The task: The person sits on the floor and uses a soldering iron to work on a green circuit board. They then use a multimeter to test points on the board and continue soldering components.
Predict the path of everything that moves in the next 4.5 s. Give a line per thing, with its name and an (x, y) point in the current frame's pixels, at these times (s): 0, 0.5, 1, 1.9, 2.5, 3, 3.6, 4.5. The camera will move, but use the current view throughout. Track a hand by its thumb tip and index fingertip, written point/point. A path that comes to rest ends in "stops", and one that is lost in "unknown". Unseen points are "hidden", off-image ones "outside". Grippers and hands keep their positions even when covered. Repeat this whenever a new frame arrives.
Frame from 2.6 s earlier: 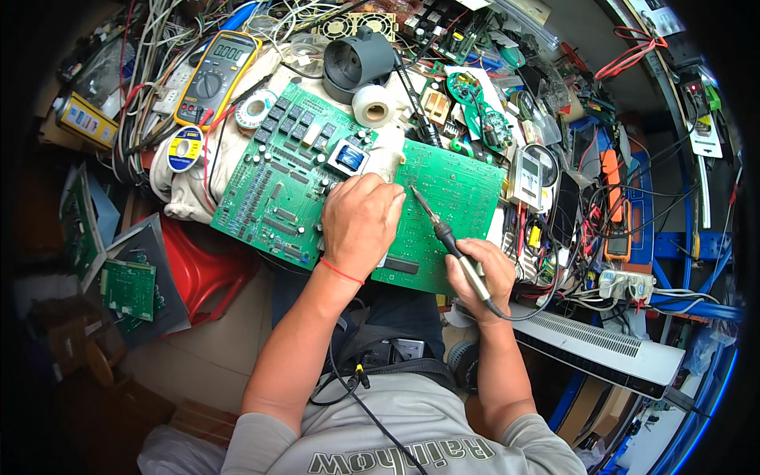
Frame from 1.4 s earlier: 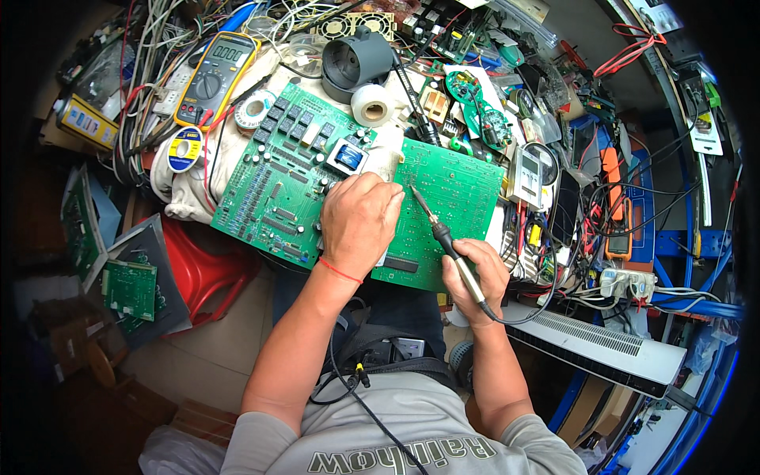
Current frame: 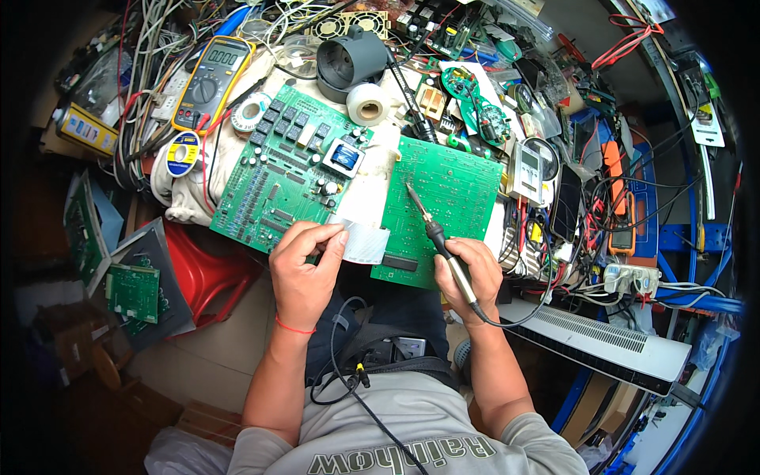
short thin metal wire: hidden hidden hidden hidden hidden (286, 282) (299, 291) (306, 289)

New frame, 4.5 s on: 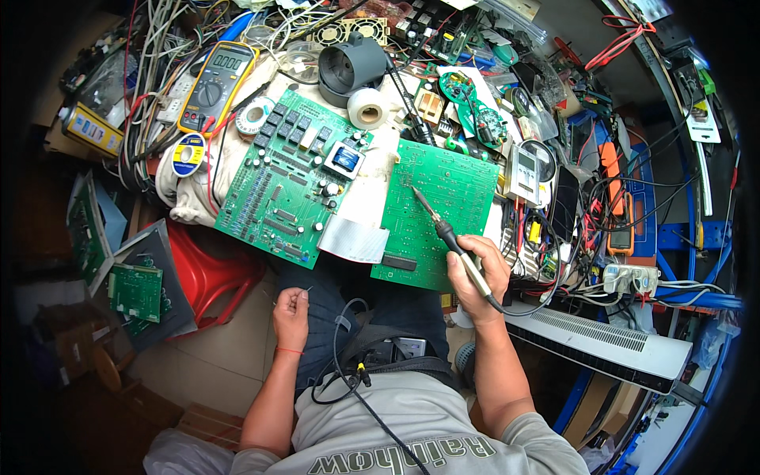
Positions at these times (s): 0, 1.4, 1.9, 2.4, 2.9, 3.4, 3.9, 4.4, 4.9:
soldering iron: (452, 241) (483, 220) (494, 211) (491, 215) (491, 214) (503, 218) (462, 224) (455, 226) (455, 226)
short thin metal wire: (308, 291) (367, 269) hidden hidden hidden hidden hidden hidden hidden
left hand: (304, 292)/(303, 293) (353, 278)/(353, 268) (479, 372)/(523, 386) (484, 431)/(558, 458) (453, 433)/(545, 456) (312, 287)/(330, 307) (316, 293)/(310, 308) stops
right hand: (449, 255)/(462, 240) (488, 236)/(490, 220) (501, 223)/(498, 208) (500, 223)/(497, 209) (501, 224)/(498, 211) (509, 233)/(507, 215) (461, 234)/(470, 218) (454, 236)/(463, 221) (455, 236)/(462, 222)

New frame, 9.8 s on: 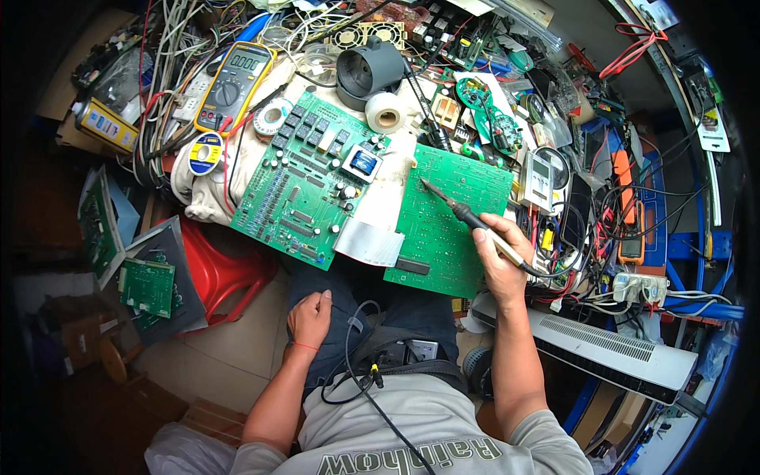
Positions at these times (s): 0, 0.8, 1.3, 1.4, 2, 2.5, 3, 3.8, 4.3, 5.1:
right hand: (473, 231)/(480, 216) (478, 234)/(485, 220) (477, 234)/(484, 220) (478, 234)/(485, 219) (477, 236)/(484, 221) (479, 235)/(486, 220) (477, 236)/(483, 221) (478, 236)/(484, 221) (481, 236)/(487, 222) (472, 246)/(481, 231)

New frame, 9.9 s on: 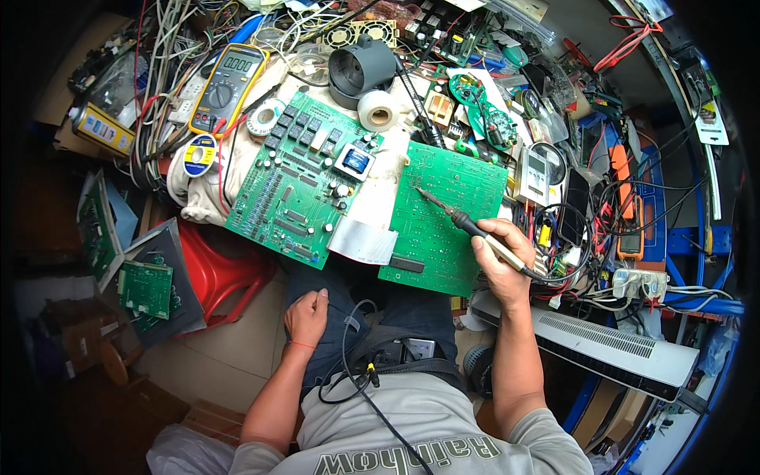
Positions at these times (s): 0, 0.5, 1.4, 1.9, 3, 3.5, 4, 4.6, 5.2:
soldering iron: (471, 228) (532, 223) (588, 100) (572, 100) (565, 101) stops
left hand: (323, 291)/(318, 306) (321, 290)/(318, 303) (314, 296)/(313, 307) (317, 294)/(313, 306) (316, 291)/(313, 303) (326, 289)/(322, 299) (178, 177)/(195, 176) (213, 54)/(212, 61) (210, 59)/(214, 64)
right hand: (473, 240)/(480, 224) (533, 233)/(540, 218) (582, 87)/(574, 95) (576, 103)/(557, 94) (585, 112)/(567, 106) (588, 120)/(571, 115) (555, 280)/(535, 281) (456, 307)/(457, 292) (443, 321)/(464, 305)

